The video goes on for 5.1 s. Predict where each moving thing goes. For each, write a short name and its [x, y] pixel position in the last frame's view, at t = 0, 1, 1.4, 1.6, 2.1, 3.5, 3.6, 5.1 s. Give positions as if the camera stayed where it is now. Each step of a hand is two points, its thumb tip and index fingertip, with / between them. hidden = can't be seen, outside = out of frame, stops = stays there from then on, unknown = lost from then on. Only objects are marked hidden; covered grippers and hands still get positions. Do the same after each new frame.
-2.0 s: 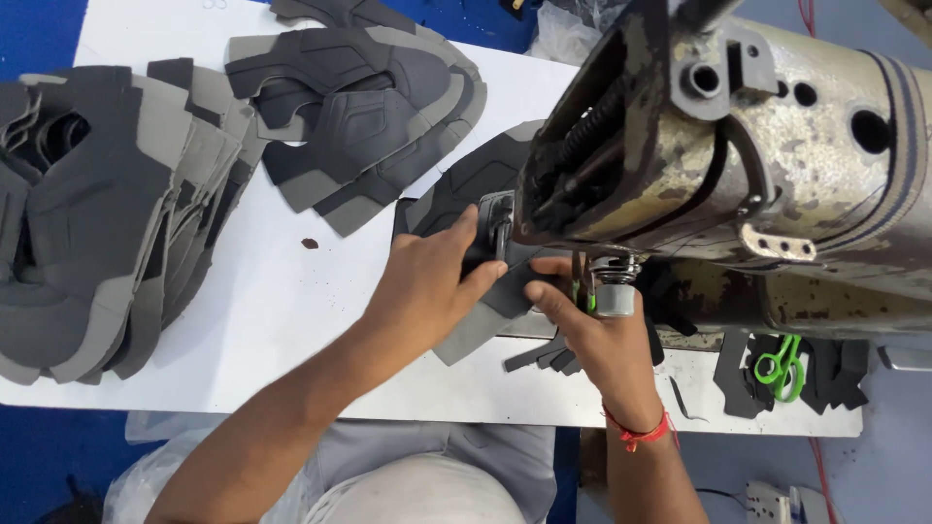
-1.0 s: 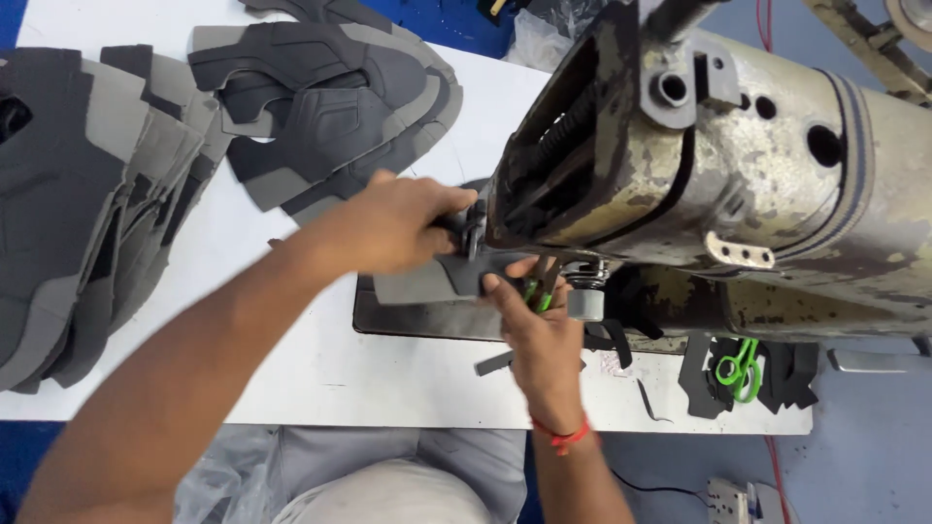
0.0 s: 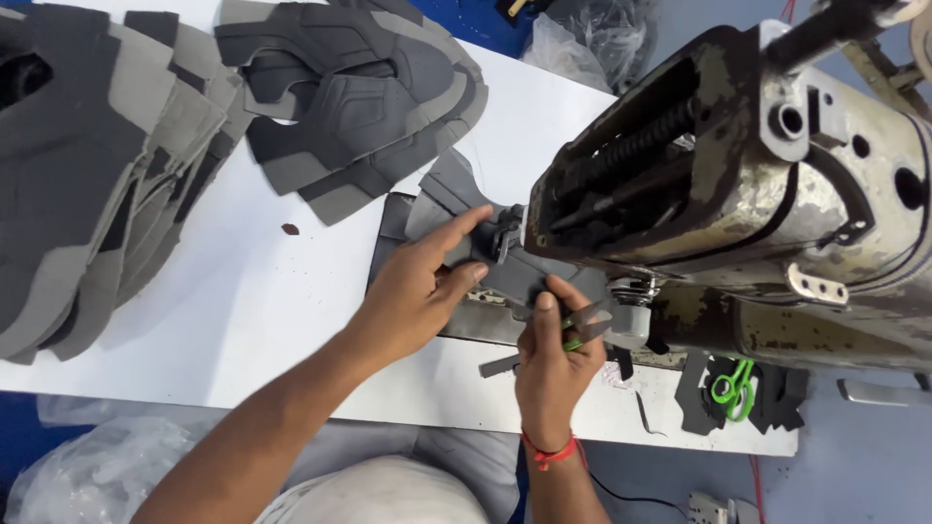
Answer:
black and grey shoe upper: [488, 245] [459, 197] [438, 169] stops
black and grey shoe upper: [51, 182] [51, 182] [51, 182] [51, 182] [51, 182] [51, 182] [51, 182] [45, 158]
green-handled thread snips: [580, 329] [591, 360] [591, 322] [594, 319] [542, 405] [588, 328] [589, 326] hidden
black Y-shaped overlay piece: hidden hidden hidden hidden [499, 382] [539, 302] [540, 298] hidden
left hand: [484, 270]/[488, 210] [468, 252]/[445, 200] [438, 290]/[413, 222] [428, 333]/[429, 297] [476, 418]/[481, 389] [70, 204]/[34, 189] [305, 192]/[330, 218] outside
right hand: [547, 301]/[548, 282] [572, 346]/[575, 339] [569, 323]/[591, 306] [574, 325]/[598, 310] [503, 402]/[507, 400] [555, 324]/[550, 317] [555, 322]/[550, 307] unknown

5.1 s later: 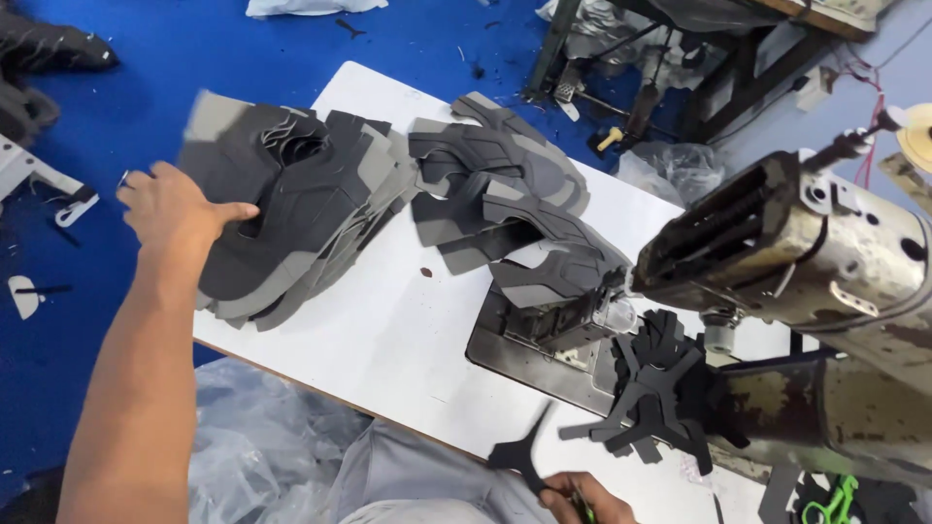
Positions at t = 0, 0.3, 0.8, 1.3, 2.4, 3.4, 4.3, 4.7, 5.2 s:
black and grey shoe upper: [269, 204] [288, 231] [566, 422] [555, 414] [535, 424] [527, 426] [518, 416] [522, 421] [533, 425]
green-handled thread snips: hidden [534, 493] [661, 513] outside [618, 430] [669, 452] [611, 428] [614, 432] [628, 438]
black Y-shaped overlay piece: hidden [484, 458] [597, 456] [733, 454] [552, 364] [540, 356] [536, 354] [540, 359] [559, 377]
left hand: [253, 210]/[174, 190] [279, 221]/[258, 207] [513, 406]/[523, 377] [558, 397]/[554, 364] [535, 377]/[532, 379] [542, 381]/[531, 373] [544, 382]/[534, 370] [546, 386]/[535, 374] [566, 407]/[559, 390]

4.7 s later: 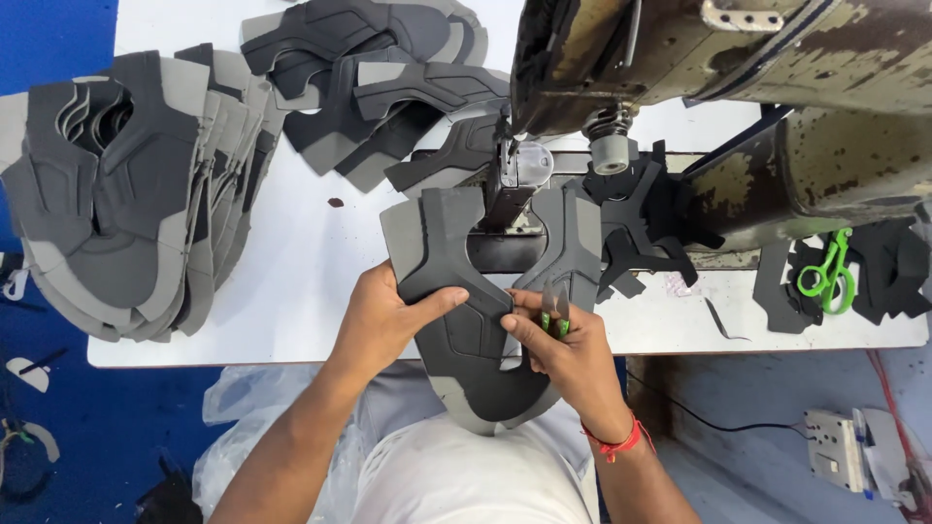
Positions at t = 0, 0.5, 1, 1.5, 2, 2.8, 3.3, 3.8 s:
black and grey shoe upper: [489, 320] [497, 324] [523, 329] [522, 332] [532, 325] [530, 314] stops
green-handled thread snips: [555, 313] [567, 317] [593, 355] [597, 361] [599, 357] [587, 343] [595, 349] [600, 347]
black Y-shaped overlay piece: [450, 265] [470, 279] [501, 282] [505, 287] [512, 274] [513, 269] [515, 275] [520, 268]
left hand: [459, 294]/[450, 283] [477, 313]/[473, 294] [478, 288]/[474, 239] [484, 280]/[471, 272] [493, 258]/[488, 234] [492, 261]/[485, 238] [495, 270]/[486, 263] [501, 250]/[488, 235]
right hand: [509, 318]/[505, 298] [518, 319]/[509, 309] [547, 347]/[550, 331] [550, 355]/[554, 339] [554, 345]/[557, 331] [548, 336]/[551, 323] [550, 340]/[554, 327] [556, 339]/[560, 325]

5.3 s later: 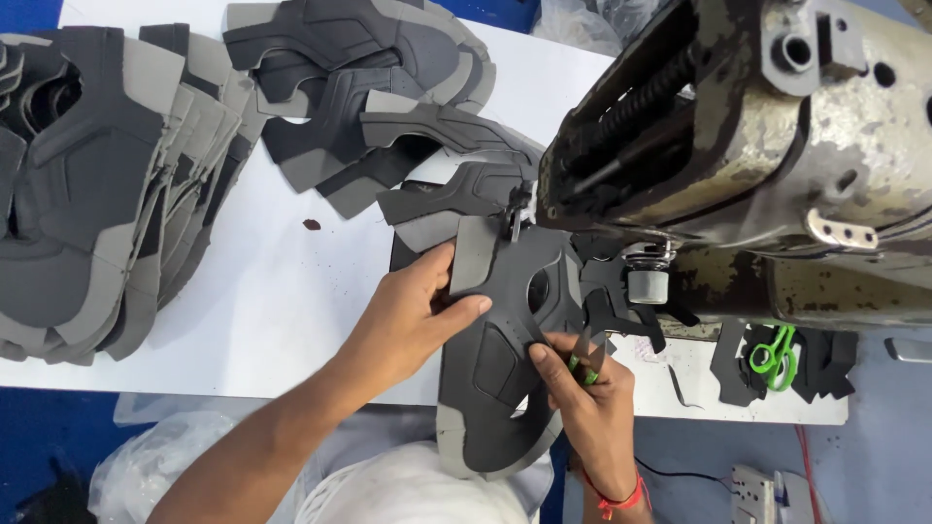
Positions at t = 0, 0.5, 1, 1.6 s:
black and grey shoe upper: [498, 357] [506, 333] [473, 306] [440, 313]
green-handled thread snips: [585, 361] [588, 320] [573, 298] [561, 292]
black Y-shaped overlay piece: [510, 284] [510, 259] [508, 235] [495, 238]
left hand: [486, 304]/[476, 263] [489, 263]/[489, 225] [496, 215]/[502, 195] [511, 256]/[497, 208]
right hand: [538, 351]/[536, 341] [543, 313]/[540, 308] [530, 292]/[526, 300] [524, 282]/[514, 300]

